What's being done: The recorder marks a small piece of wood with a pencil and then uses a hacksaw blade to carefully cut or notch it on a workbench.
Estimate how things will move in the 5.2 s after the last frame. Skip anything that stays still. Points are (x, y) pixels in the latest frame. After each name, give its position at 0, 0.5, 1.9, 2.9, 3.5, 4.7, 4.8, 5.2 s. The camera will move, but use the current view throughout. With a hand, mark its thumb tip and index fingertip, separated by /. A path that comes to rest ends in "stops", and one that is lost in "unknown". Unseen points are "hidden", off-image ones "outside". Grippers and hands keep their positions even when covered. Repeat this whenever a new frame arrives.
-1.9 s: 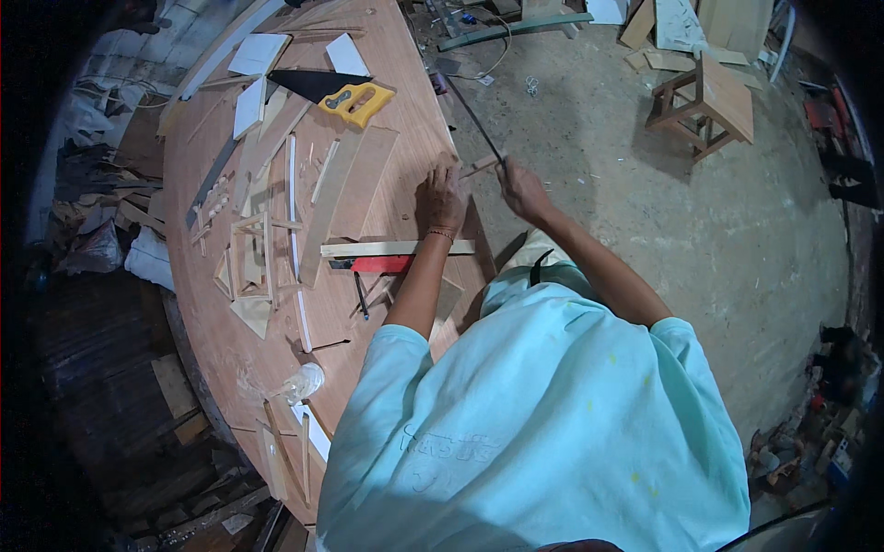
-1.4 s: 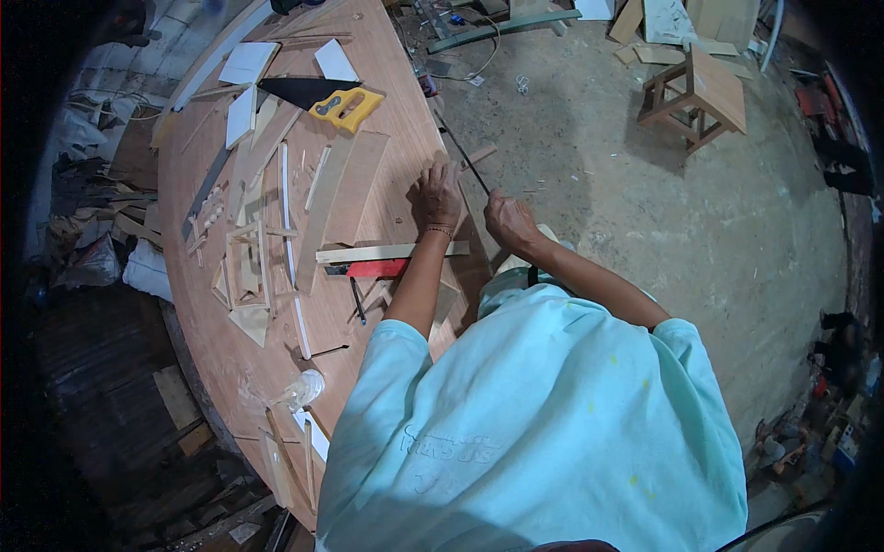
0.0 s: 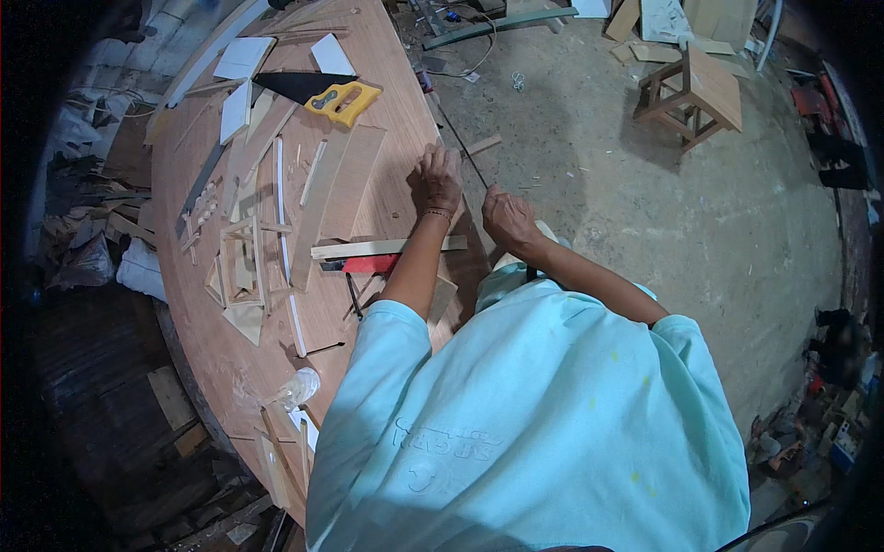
black hacksaw blade: (463, 146) (462, 149) (451, 135) (462, 147) (435, 127) (446, 131) (450, 141) (458, 144)
right hand: (490, 199)/(496, 206) (484, 209)/(494, 205) (474, 190)/(480, 192) (484, 199)/(488, 198) (468, 182)/(473, 183) (468, 180)/(474, 178) (471, 190)/(475, 186) (478, 189)/(483, 190)

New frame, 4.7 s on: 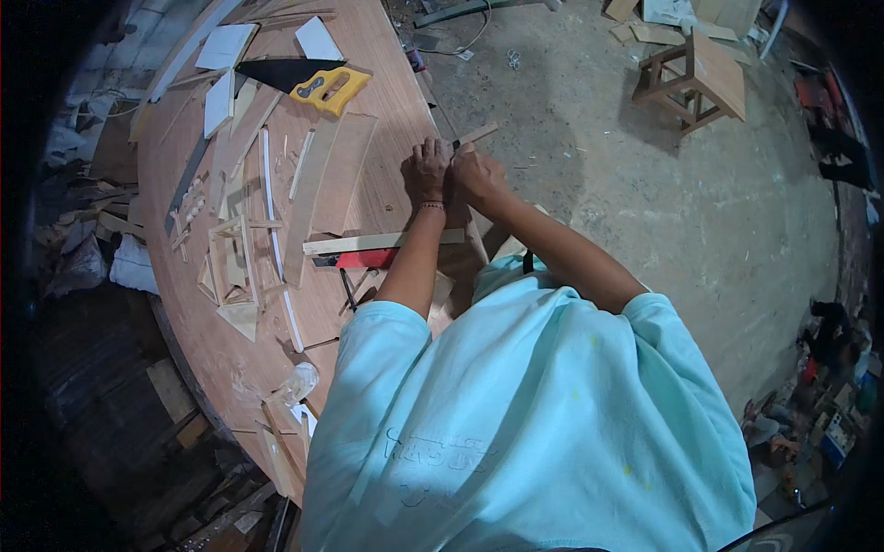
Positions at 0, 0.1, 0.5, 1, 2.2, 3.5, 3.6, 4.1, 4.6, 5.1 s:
small wooden strip: (471, 135) (468, 137) (474, 137) (469, 139) (477, 159) (469, 155) (468, 151) (462, 148) (463, 136) (465, 136)
black hacksaw blade: (443, 117) (448, 128) (456, 132) (451, 132) (457, 140) (449, 138) (448, 118) (442, 116) (439, 110) (432, 108)
left hand: (447, 151)/(440, 148) (449, 149)/(441, 147) (449, 151)/(442, 148) (448, 155)/(440, 147) (455, 176)/(451, 167) (442, 158)/(437, 158) (442, 151)/(435, 155) (449, 163)/(435, 153) (449, 152)/(433, 144) (451, 149)/(435, 145)
right hand: (466, 169)/(472, 166) (470, 180)/(474, 175) (477, 179)/(482, 180) (477, 188)/(482, 181) (482, 180)/(488, 195) (482, 180)/(484, 181) (485, 179)/(488, 178) (483, 168)/(486, 165) (477, 171)/(478, 167) (472, 163)/(472, 160)

